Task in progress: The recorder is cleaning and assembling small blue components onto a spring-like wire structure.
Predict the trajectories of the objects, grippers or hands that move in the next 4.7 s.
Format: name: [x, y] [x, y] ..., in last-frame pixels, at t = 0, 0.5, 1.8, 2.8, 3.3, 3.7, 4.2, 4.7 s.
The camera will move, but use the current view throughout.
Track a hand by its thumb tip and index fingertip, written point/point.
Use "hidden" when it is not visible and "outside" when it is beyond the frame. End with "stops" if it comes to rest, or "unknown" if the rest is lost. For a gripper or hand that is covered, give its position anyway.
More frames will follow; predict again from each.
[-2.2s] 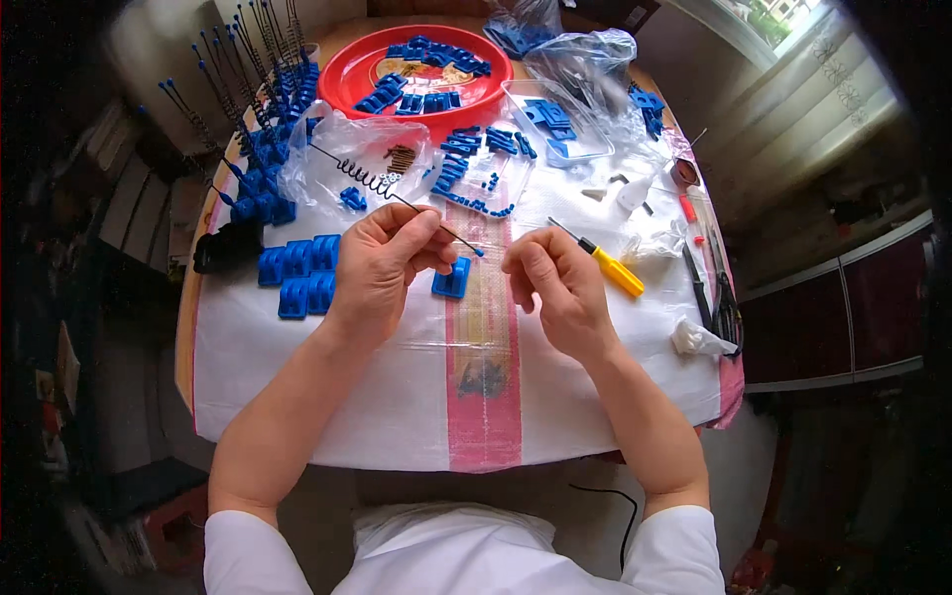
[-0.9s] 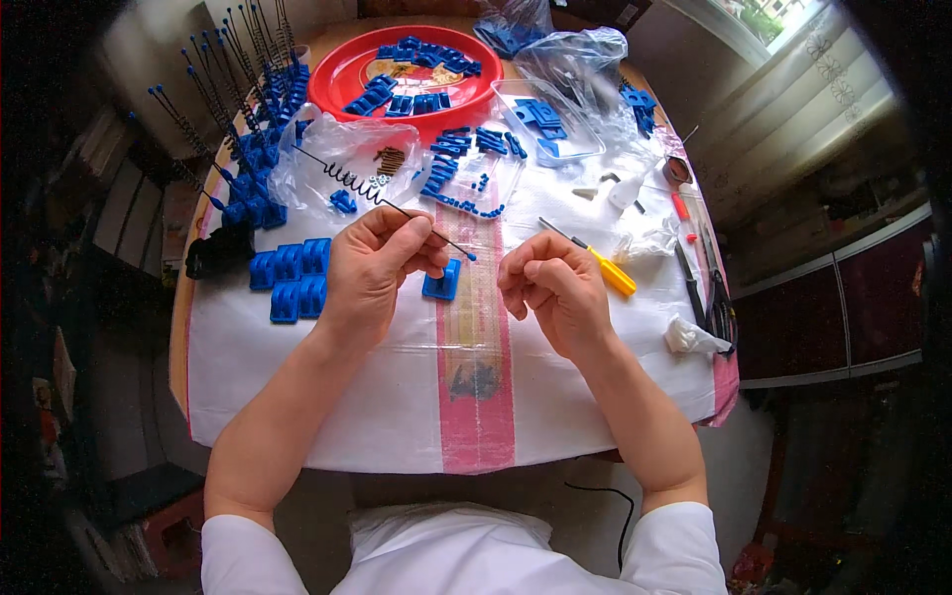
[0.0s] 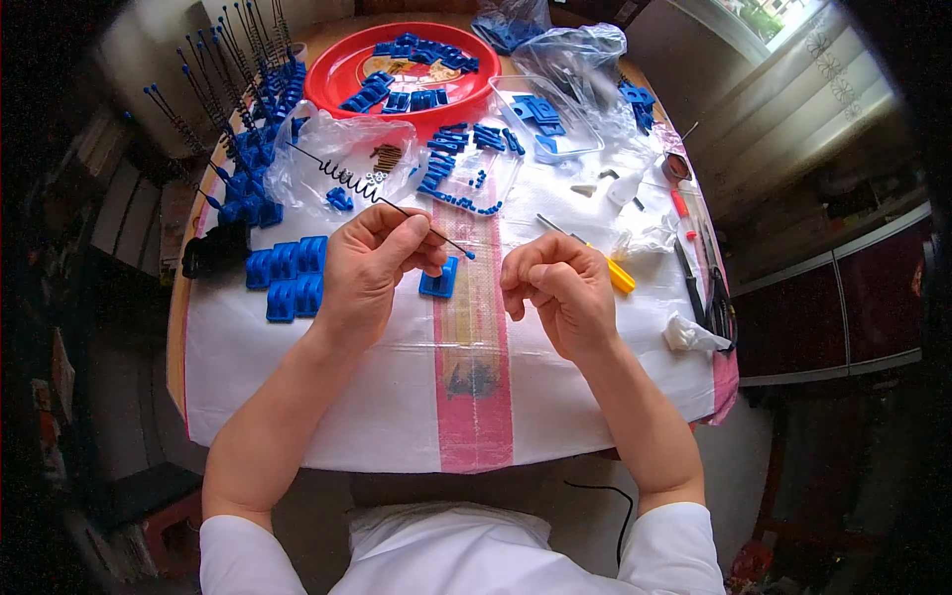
black coiled wire with blue tip: [370, 192] [368, 191] [457, 194] [461, 213] [412, 193] [430, 195] [387, 184] [391, 186]
left hand: [417, 218]/[425, 222] [417, 218]/[425, 222] [462, 265]/[468, 251] [456, 265]/[453, 269] [452, 253]/[452, 258] [465, 265]/[476, 260] [430, 226]/[442, 216] [435, 230]/[448, 228]
right hand: [532, 270]/[527, 276] [528, 267]/[519, 271] [487, 273]/[483, 259] [480, 291]/[465, 263] [490, 284]/[468, 259] [513, 250]/[500, 255] [479, 295]/[484, 274] [483, 287]/[488, 277]

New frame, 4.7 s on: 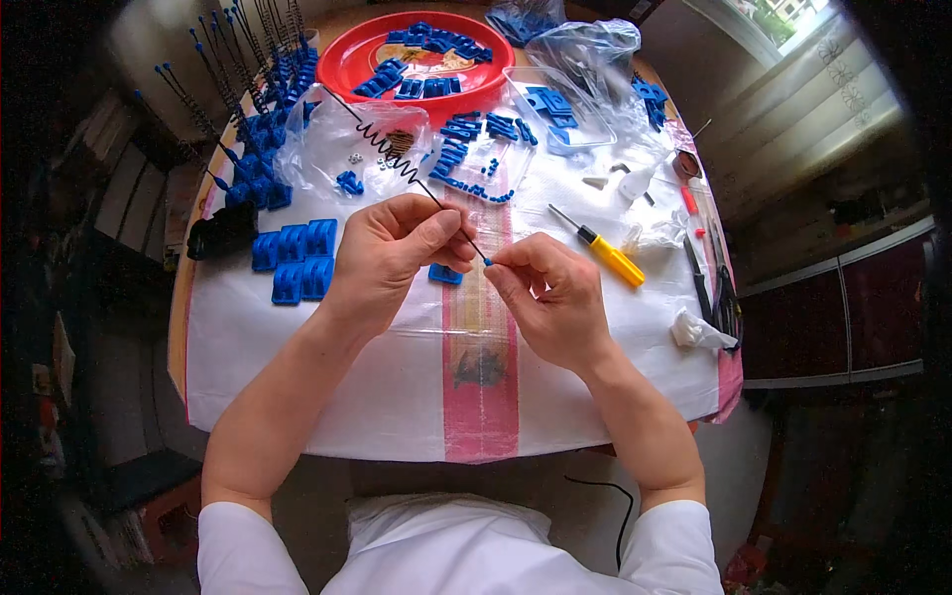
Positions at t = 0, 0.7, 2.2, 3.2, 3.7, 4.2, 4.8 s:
black coiled wire with blue tip: [405, 170] [409, 178] [407, 176] [421, 170] [433, 167] [416, 157] [403, 149]
right hand: [494, 274]/[500, 264] [495, 277]/[499, 268] [497, 276]/[500, 268] [492, 276]/[494, 262] [492, 276]/[487, 260] [502, 269]/[497, 267] [666, 244]/[671, 214]

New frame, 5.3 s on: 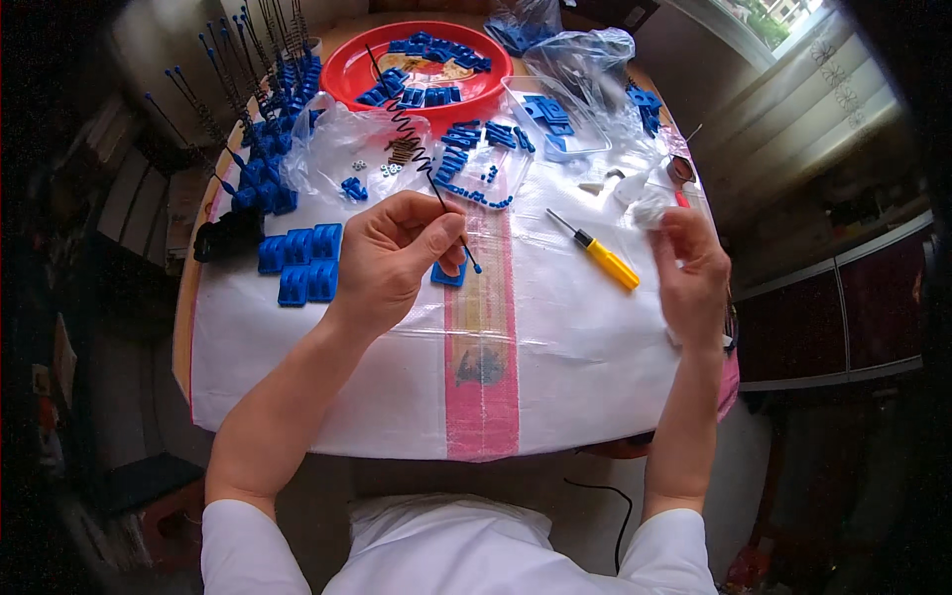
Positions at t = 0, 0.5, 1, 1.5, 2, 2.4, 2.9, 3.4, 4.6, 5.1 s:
black coiled wire with blue tip: [421, 158] [420, 166] [428, 186] [415, 159] [421, 171] [424, 187] [413, 163] [435, 160] [422, 135] [465, 153]
crumpled white tissue: [649, 216] [486, 269] [485, 280] [522, 245] [492, 253] [476, 281] [592, 200] [659, 264] stops
left hand: [454, 220]/[459, 217] [462, 230]/[469, 223] [471, 246]/[479, 236] [454, 220]/[460, 213] [462, 233]/[472, 220] [470, 251]/[479, 238] [460, 231]/[471, 219] [462, 229]/[473, 210] [441, 197]/[451, 176] [465, 217]/[475, 206]
right hand: [652, 235]/[654, 225] [502, 277]/[505, 264] [496, 266]/[493, 237] [551, 236]/[546, 227] [524, 256]/[515, 230] [494, 282]/[492, 254] [608, 215]/[603, 205] [679, 233]/[680, 227] [596, 273]/[596, 273] [536, 189]/[546, 203]

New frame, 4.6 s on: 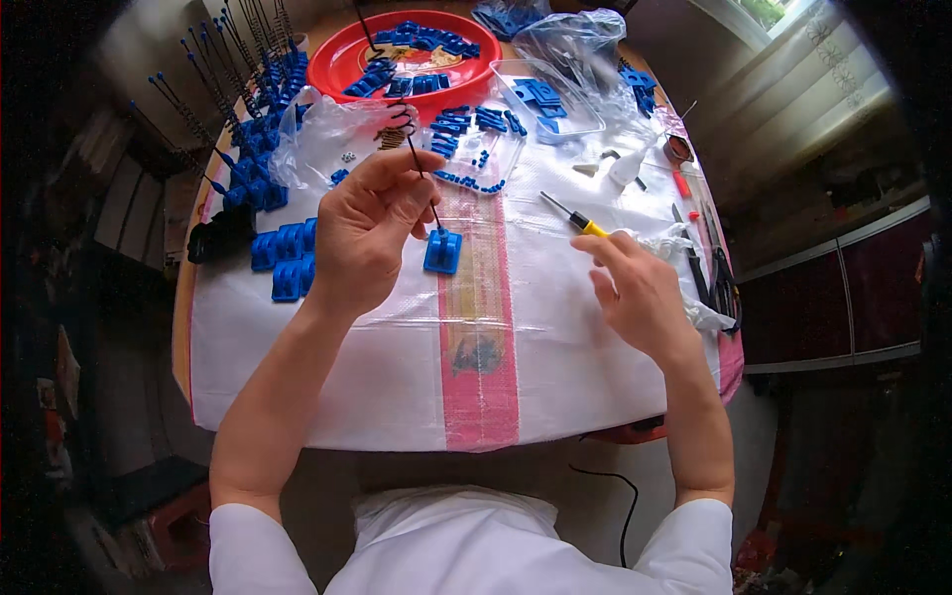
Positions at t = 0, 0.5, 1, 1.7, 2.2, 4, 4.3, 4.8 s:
black coiled wire with blue tip: [405, 122] [451, 138] [402, 165] [412, 174] [394, 168] [491, 224] [495, 238] [489, 260]
left hand: [427, 183]/[437, 161] [453, 203]/[464, 191] [446, 217]/[448, 205] [416, 189]/[428, 171] [366, 167]/[391, 160] [464, 246]/[482, 236] [485, 269]/[489, 260] [480, 265]/[507, 281]
right hand: [592, 255]/[593, 255] [526, 171]/[537, 185] [513, 203]/[517, 198] [493, 223]/[503, 220] [507, 215]/[522, 173] [521, 200]/[492, 204] [528, 188]/[496, 208] [519, 192]/[491, 214]

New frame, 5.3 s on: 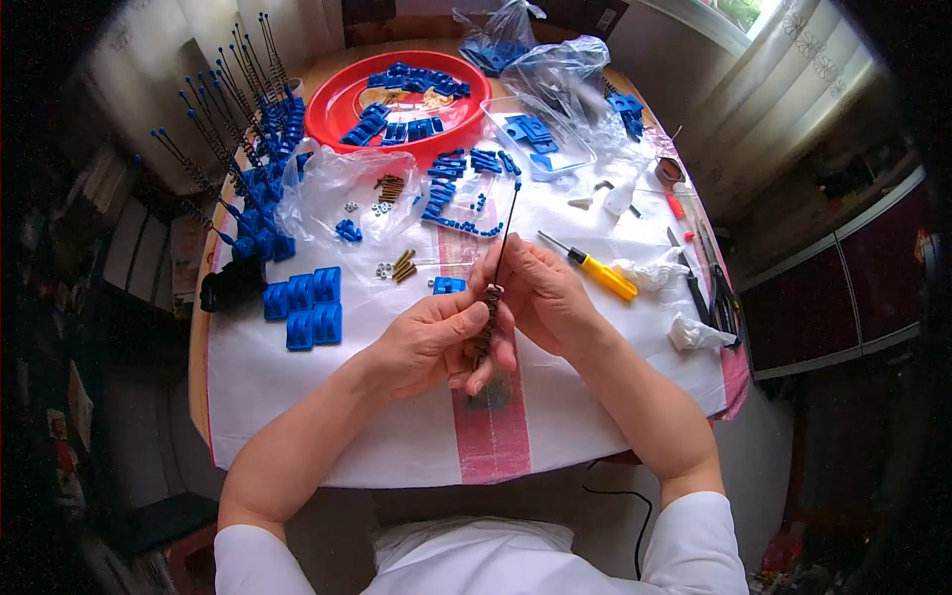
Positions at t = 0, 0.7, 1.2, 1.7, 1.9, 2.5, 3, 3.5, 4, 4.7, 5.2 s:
black coiled wire with blue tip: [491, 309] [493, 319] [493, 326] [494, 330] [493, 331] [493, 335] [478, 313] [483, 313] [487, 304] [495, 319] [496, 327]
left hand: [478, 302]/[506, 323] [482, 321]/[503, 337] [484, 326]/[502, 350] [484, 335]/[500, 361] [483, 333]/[499, 363] [485, 337]/[500, 367] [466, 309]/[499, 331] [471, 302]/[509, 319] [470, 300]/[500, 327] [485, 321]/[508, 353] [486, 335]/[490, 376]
right hand: [519, 233]/[496, 272] [509, 244]/[498, 294] [498, 251]/[501, 305] [496, 260]/[495, 309] [491, 261]/[494, 310] [492, 265]/[495, 313] [511, 243]/[486, 287] [498, 251]/[472, 270] [501, 249]/[487, 262] [512, 244]/[503, 282] [497, 258]/[497, 297]

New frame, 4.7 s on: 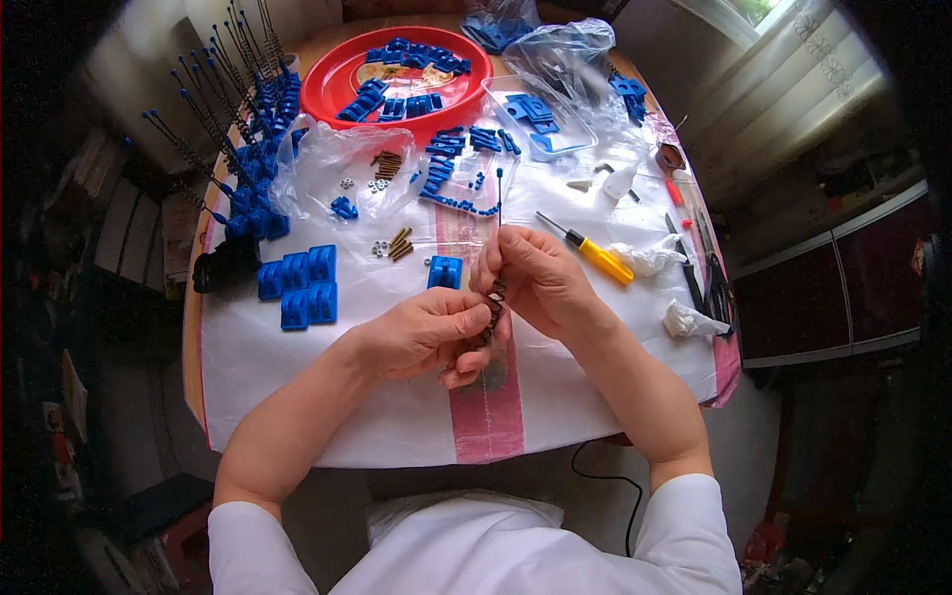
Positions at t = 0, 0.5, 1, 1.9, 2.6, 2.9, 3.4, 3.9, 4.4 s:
black coiled wire with blue tip: [494, 300] [495, 309] [492, 316] [482, 285] [477, 262] [491, 247] [499, 244] [495, 232] [535, 188]
left hand: [484, 303]/[505, 334] [485, 317]/[487, 357] [484, 324]/[482, 365] [469, 285]/[496, 314] [468, 273]/[500, 289] [480, 292]/[507, 296] [482, 299]/[504, 299] [484, 291]/[506, 292] [383, 228]/[386, 212]
right hand: [514, 226]/[502, 264] [497, 239]/[497, 278] [486, 246]/[490, 284] [515, 220]/[483, 240] [492, 244]/[474, 230] [503, 231]/[486, 216] [514, 227]/[496, 209] [505, 236]/[484, 221] [543, 196]/[524, 186]

